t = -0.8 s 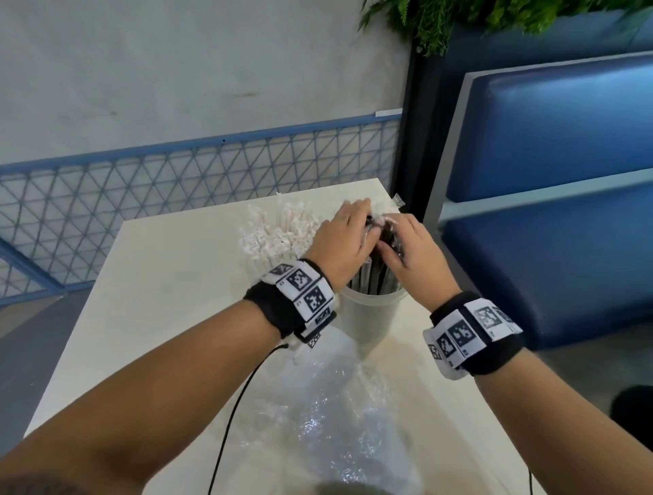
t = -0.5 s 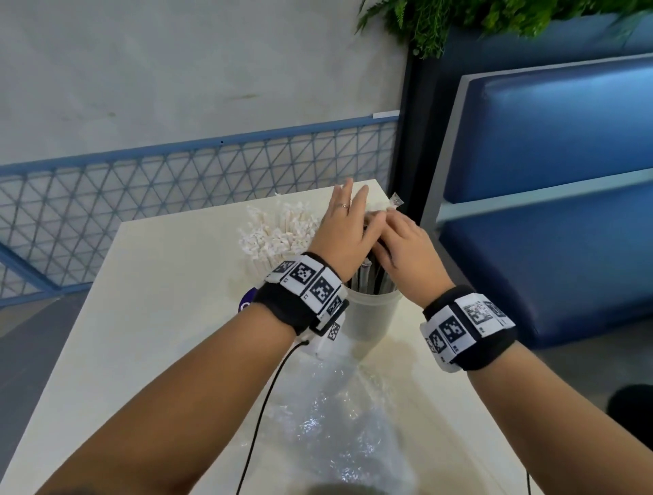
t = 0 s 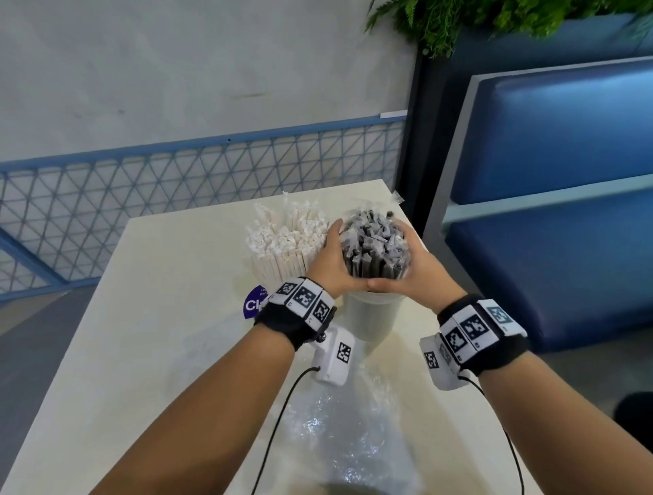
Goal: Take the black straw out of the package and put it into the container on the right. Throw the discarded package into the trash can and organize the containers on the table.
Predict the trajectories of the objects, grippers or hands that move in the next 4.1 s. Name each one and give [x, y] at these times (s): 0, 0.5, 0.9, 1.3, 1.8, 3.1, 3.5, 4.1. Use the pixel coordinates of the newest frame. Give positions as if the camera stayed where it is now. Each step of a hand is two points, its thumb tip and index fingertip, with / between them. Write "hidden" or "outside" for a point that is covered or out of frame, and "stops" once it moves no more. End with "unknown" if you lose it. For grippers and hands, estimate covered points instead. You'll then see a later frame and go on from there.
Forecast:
clear plastic bag: [340, 424] [340, 424] [340, 424] [340, 424] [340, 424] [259, 423] [220, 373] [214, 389]
left hand: [384, 286]/[347, 223] [387, 250]/[346, 188] [388, 250]/[360, 206] [375, 278]/[338, 206] [292, 395]/[273, 339] [186, 325]/[187, 333] [223, 353]/[203, 335] [189, 382]/[193, 357]
right hand: [368, 285]/[389, 219] [398, 219]/[424, 180] [380, 212]/[380, 203] [406, 240]/[425, 215] [307, 379]/[312, 336] [279, 357]/[290, 363] [271, 321]/[271, 327] [265, 338]/[251, 329]

